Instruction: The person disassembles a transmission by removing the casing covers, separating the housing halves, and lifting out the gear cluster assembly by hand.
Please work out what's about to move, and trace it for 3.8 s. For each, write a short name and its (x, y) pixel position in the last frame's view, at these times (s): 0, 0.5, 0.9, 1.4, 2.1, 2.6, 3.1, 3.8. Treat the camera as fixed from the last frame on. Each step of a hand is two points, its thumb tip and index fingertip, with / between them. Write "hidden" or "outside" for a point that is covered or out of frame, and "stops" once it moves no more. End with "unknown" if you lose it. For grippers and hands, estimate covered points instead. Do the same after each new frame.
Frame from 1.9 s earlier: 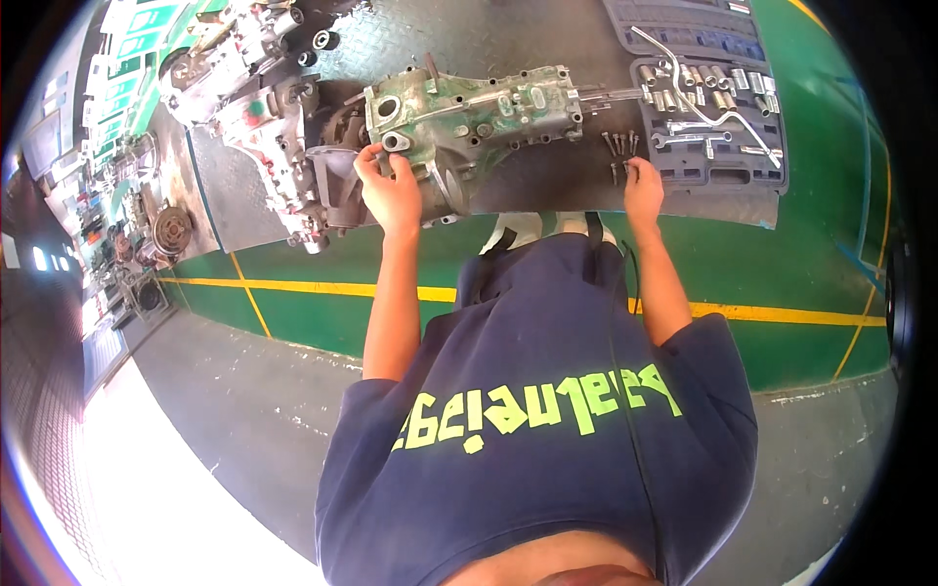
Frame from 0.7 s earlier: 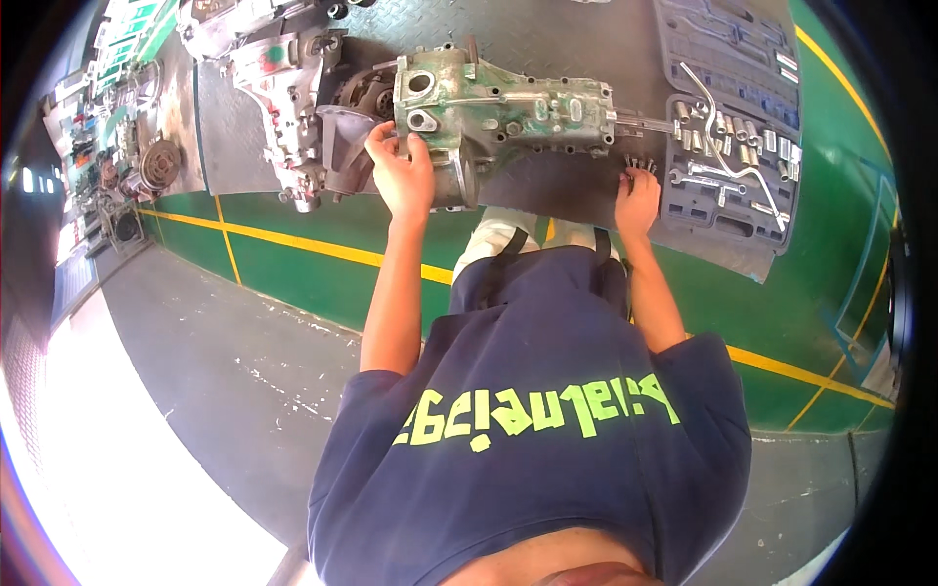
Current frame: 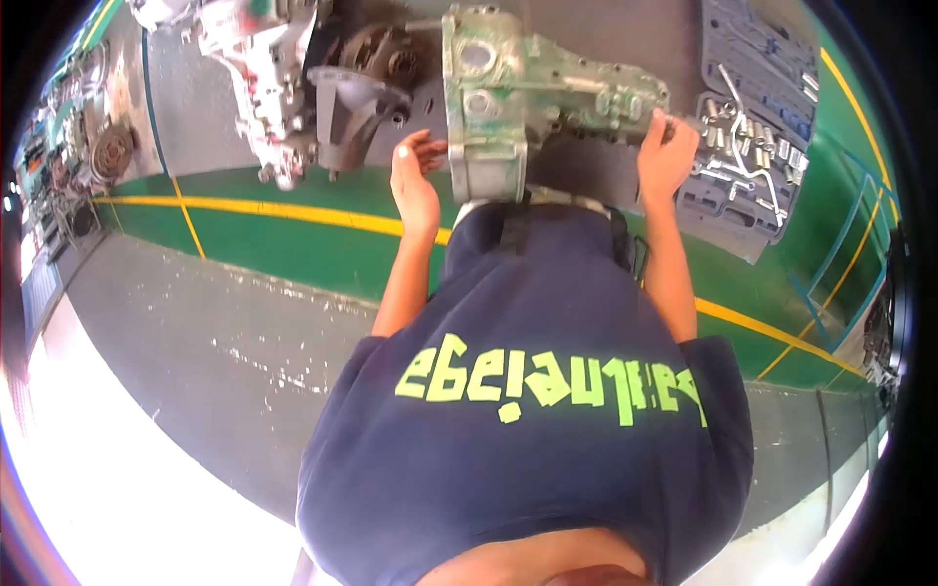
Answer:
green-stained transmission housing half: (535, 91) (535, 91) (538, 94) (535, 89) (545, 65) stops
left hand: (417, 153)/(434, 139) (484, 190)/(458, 174) (481, 195)/(457, 165) (464, 97)/(468, 103) (656, 142)/(657, 73) (636, 155)/(652, 109) (638, 158)/(646, 112) (652, 157)/(658, 105)
right hand: (655, 114)/(665, 124) (653, 108)/(666, 117) (656, 123)/(689, 114) (667, 114)/(664, 112) (649, 119)/(638, 117) (633, 122)/(628, 129) (634, 112)/(634, 123) (644, 104)/(645, 121)

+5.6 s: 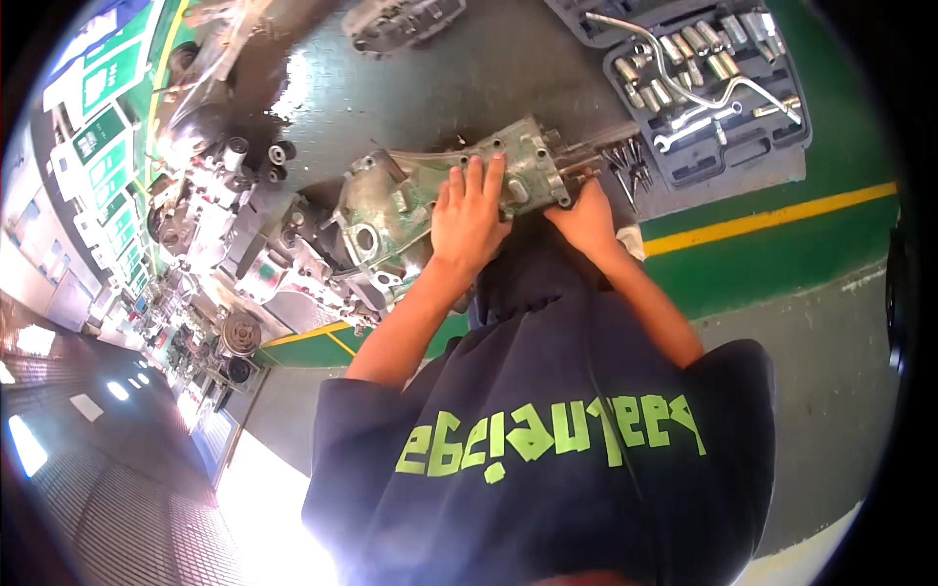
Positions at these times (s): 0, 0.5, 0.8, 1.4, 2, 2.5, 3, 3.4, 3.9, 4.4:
green-stained transmission housing half: (428, 208) (428, 208) (428, 208) (428, 208) (452, 222) (452, 221) (453, 222) (450, 229) (455, 230) (462, 240)
left hand: (502, 222)/(494, 159) (451, 222)/(395, 200) (402, 226)/(400, 219) (410, 237)/(419, 228) (375, 245)/(403, 238) (371, 255)/(396, 241) (375, 266)/(398, 250) (380, 274)/(403, 261) (397, 298)/(413, 288) (398, 327)/(419, 324)
right hand: (551, 206)/(574, 167) (567, 200)/(586, 188) (564, 194)/(590, 190) (574, 199)/(601, 195) (573, 201)/(593, 195) (562, 212)/(581, 147) (554, 179)/(581, 159) (557, 184)/(584, 165) (560, 210)/(594, 183) (561, 222)/(600, 193)

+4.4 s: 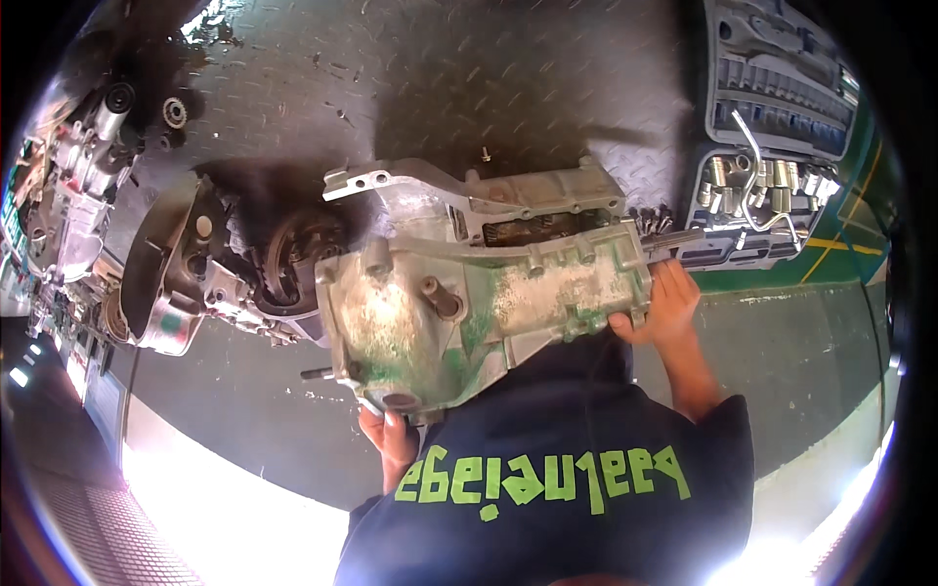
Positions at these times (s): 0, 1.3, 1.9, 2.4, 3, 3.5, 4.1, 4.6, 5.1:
green-stained transmission housing half: (476, 311) (465, 266) (465, 242) (464, 228) (459, 224) (425, 249) (410, 253) (557, 320) (557, 320)
left hand: (385, 417)/(397, 394) (349, 346)/(376, 338) (378, 259)/(400, 246) (403, 244)/(424, 231) (424, 254)/(435, 242) (386, 350)/(382, 335) (340, 311)/(342, 303) (374, 402)/(360, 382) (615, 259)/(635, 218)
right hand: (604, 311)/(646, 282) (635, 292)/(667, 246) (672, 231)/(637, 209) (654, 224)/(641, 219) (662, 228)/(644, 226) (646, 286)/(658, 253) (589, 305)/(633, 255) (642, 266)/(664, 227) (602, 197)/(603, 201)

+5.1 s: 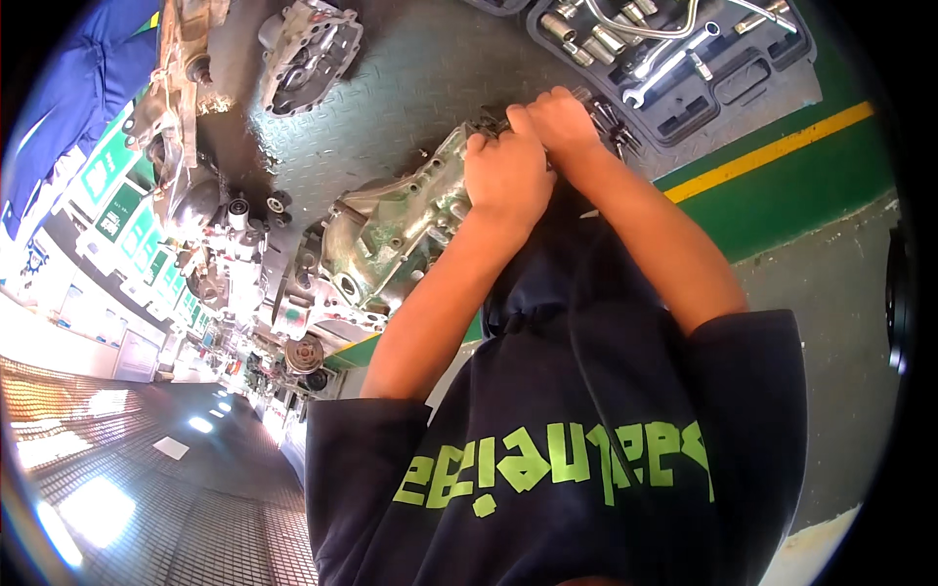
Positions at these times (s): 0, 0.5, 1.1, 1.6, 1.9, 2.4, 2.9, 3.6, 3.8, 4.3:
green-stained transmission housing half: (407, 234) (407, 234) (407, 234) (407, 234) (407, 234) (414, 246) (410, 251) (413, 296) (417, 334) (466, 412)
left hand: (544, 172)/(516, 127) (543, 174)/(521, 135) (538, 171)/(513, 116) (537, 180)/(511, 112) (488, 224)/(453, 166) (366, 317)/(387, 295) (355, 330)/(377, 309) (385, 386)/(394, 355) (422, 414)/(429, 388) (413, 437)/(404, 387)
right hand: (532, 127)/(538, 130) (534, 132)/(539, 134) (516, 134)/(517, 126) (524, 142)/(519, 129) (535, 150)/(516, 127) (496, 216)/(517, 166) (495, 209)/(519, 170) (561, 206)/(528, 177) (619, 174)/(537, 191) (672, 214)/(597, 194)

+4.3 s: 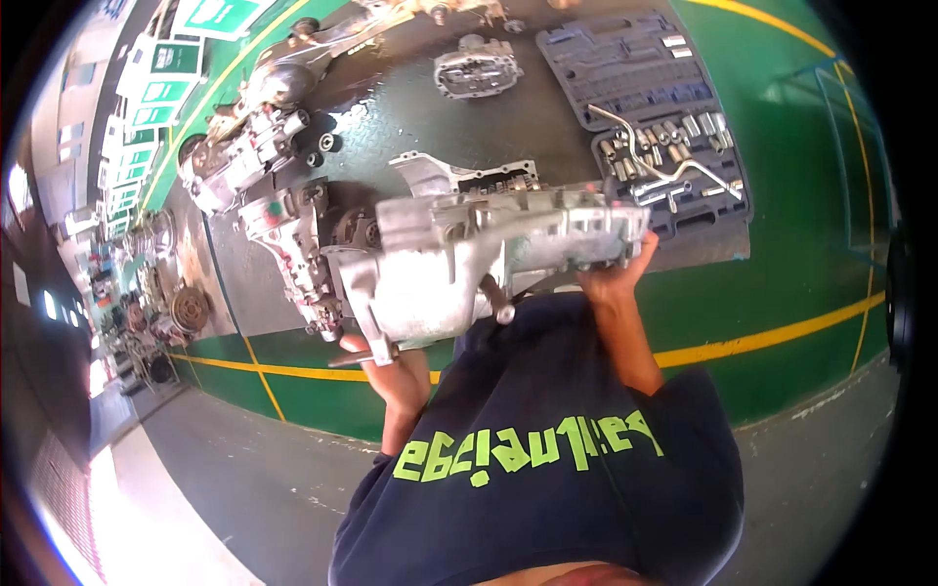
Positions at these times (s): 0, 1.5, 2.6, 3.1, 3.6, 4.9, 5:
green-stained transmission housing half: (491, 252) (366, 137) (351, 141) stops
steel gear cluster shaft: hidden (477, 201) (477, 201) (497, 205) (498, 204) (542, 295) (538, 288)
left hand: (345, 334)/(365, 290) (364, 169)/(350, 157) (363, 200)/(382, 183) (474, 228)/(451, 191) (471, 233)/(449, 185) (525, 322)/(516, 281) (522, 314)/(514, 276)
right hand: (643, 223)/(609, 195) (436, 82)/(436, 77) (433, 92)/(439, 91) (536, 219)/(556, 186) (528, 224)/(559, 196) (567, 314)/(586, 281) (561, 308)/(582, 276)

